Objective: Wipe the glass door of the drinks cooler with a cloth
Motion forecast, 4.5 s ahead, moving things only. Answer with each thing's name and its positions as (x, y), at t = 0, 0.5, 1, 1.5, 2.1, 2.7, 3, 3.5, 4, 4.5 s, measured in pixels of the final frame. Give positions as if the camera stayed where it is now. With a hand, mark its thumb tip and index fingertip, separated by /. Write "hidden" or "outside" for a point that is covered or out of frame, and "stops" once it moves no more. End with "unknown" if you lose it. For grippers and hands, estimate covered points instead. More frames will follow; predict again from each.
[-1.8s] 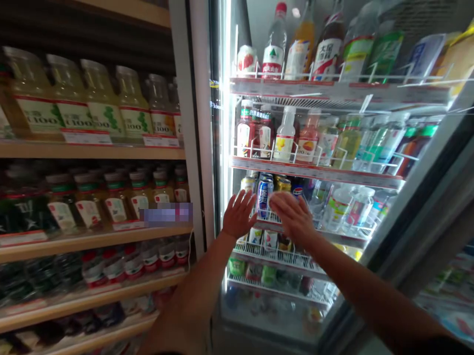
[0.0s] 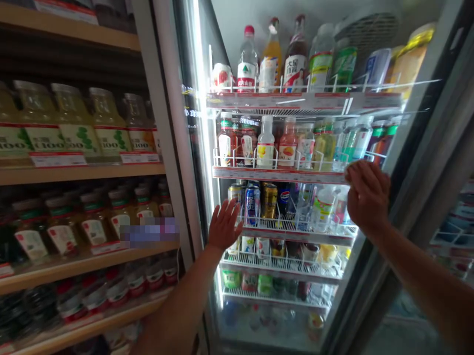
small folded beige cloth: (351, 174) (316, 224) (269, 230) (266, 196) (256, 206) (270, 234) (287, 232) (320, 227) (357, 197) (300, 188)
right hand: (346, 194)/(347, 176) (324, 234)/(314, 222) (276, 239)/(261, 230) (272, 214)/(261, 201) (264, 218)/(251, 206) (279, 247)/(264, 240) (299, 241)/(285, 233) (328, 237)/(315, 227) (354, 219)/(359, 202) (303, 203)/(298, 188)

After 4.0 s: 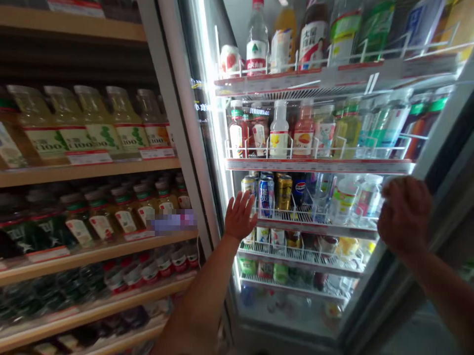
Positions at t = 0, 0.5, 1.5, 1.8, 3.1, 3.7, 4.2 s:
small folded beige cloth: (389, 186) (320, 178) (287, 137) (287, 190) (294, 232) (275, 193) (276, 222)
left hand: (256, 213)/(253, 197) (256, 213)/(253, 197) (256, 212)/(253, 197) (256, 212)/(253, 197) (249, 219)/(250, 206) (249, 221)/(246, 208) (283, 230)/(279, 214)
right hand: (383, 211)/(392, 192) (323, 194)/(317, 177) (288, 167)/(273, 151) (298, 202)/(280, 196) (306, 241)/(289, 232) (278, 215)/(267, 200) (321, 216)/(329, 196)

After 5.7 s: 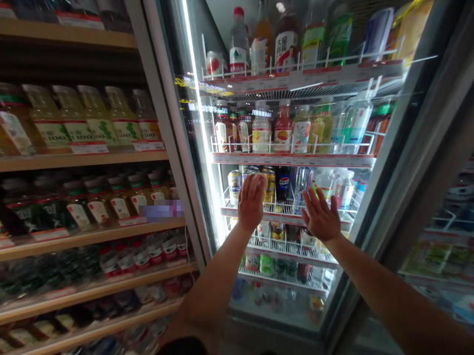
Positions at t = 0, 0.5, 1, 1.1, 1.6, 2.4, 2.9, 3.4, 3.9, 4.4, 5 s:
small folded beige cloth: (257, 181) (237, 185) (226, 206) (236, 225) (288, 230) (282, 228) (285, 229) (266, 211) (243, 204) (222, 210) (277, 228)
left hand: (260, 197)/(266, 182) (247, 205)/(248, 190) (230, 221)/(230, 208) (235, 232)/(240, 220) (283, 238)/(297, 230) (275, 235)/(289, 227) (275, 236)/(291, 230) (263, 223)/(273, 209) (250, 221)/(252, 206) (234, 224)/(227, 211) (273, 234)/(286, 223)
right hand: (301, 208)/(304, 192) (301, 209)/(304, 193) (301, 209)/(303, 194) (301, 209)/(303, 193) (302, 209)/(303, 193) (303, 209)/(305, 193) (303, 209)/(305, 193) (302, 210)/(304, 194) (299, 212)/(304, 193) (296, 212)/(304, 194) (302, 226)/(307, 208)

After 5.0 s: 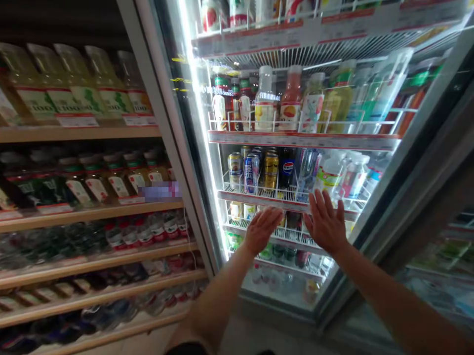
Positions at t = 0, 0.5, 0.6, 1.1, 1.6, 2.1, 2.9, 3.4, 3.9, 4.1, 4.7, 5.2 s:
small folded beige cloth: (276, 214) (280, 188) (270, 165) (314, 194) (347, 189) (303, 222) (347, 189) (302, 182) (259, 175) (283, 109) (219, 149) (210, 96)
left hand: (271, 220)/(286, 210) (278, 206)/(287, 190) (276, 193)/(279, 174) (305, 206)/(322, 193) (265, 210)/(267, 193) (244, 202)/(242, 188) (245, 202)/(243, 188) (243, 202)/(241, 187) stops
right hand: (304, 213)/(310, 195) (305, 224)/(307, 209) (306, 224)/(307, 209) (327, 218)/(331, 198) (338, 209)/(337, 190) (318, 227)/(306, 215) (340, 208)/(341, 191) unknown

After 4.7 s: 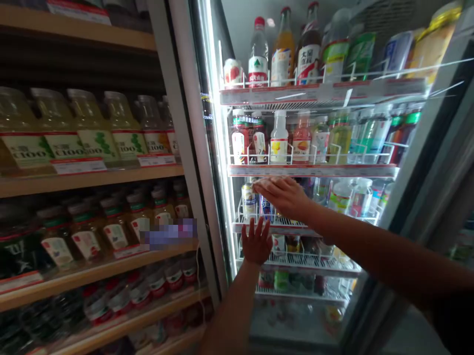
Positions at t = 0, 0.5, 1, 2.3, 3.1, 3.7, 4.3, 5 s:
small folded beige cloth: (258, 187) (250, 140) (293, 131) (351, 182) (377, 187) (312, 221) (293, 194) (254, 187)
left hand: (269, 235)/(269, 220) (269, 234)/(269, 220) (270, 235)/(269, 220) (276, 213)/(278, 197) (277, 212)/(278, 197) (310, 233)/(306, 213) (300, 215)/(305, 197) (254, 204)/(263, 192)
right hand: (270, 187)/(253, 179) (263, 152)/(247, 141) (301, 150)/(288, 137) (365, 192)/(354, 180) (373, 206)/(374, 192) (315, 231)/(313, 210) (333, 224)/(340, 208) (334, 224)/(340, 209)

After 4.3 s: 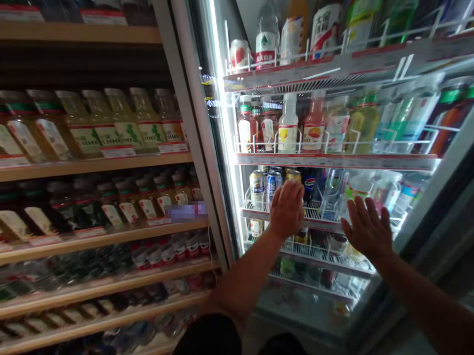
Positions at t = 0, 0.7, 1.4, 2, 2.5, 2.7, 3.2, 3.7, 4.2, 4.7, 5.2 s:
small folded beige cloth: (293, 184) (254, 175) (248, 217) (274, 170) (288, 157) (318, 211) (338, 196) (327, 158) (292, 161) (283, 170) (283, 193)
left hand: (298, 206)/(305, 188) (254, 192)/(261, 180) (246, 224)/(252, 212) (271, 188)/(283, 175) (282, 179)/(296, 163) (308, 213)/(328, 208) (330, 206)/(348, 196) (318, 178)/(337, 162) (288, 182)/(303, 166) (278, 188)/(291, 176) (276, 204)/(290, 196)

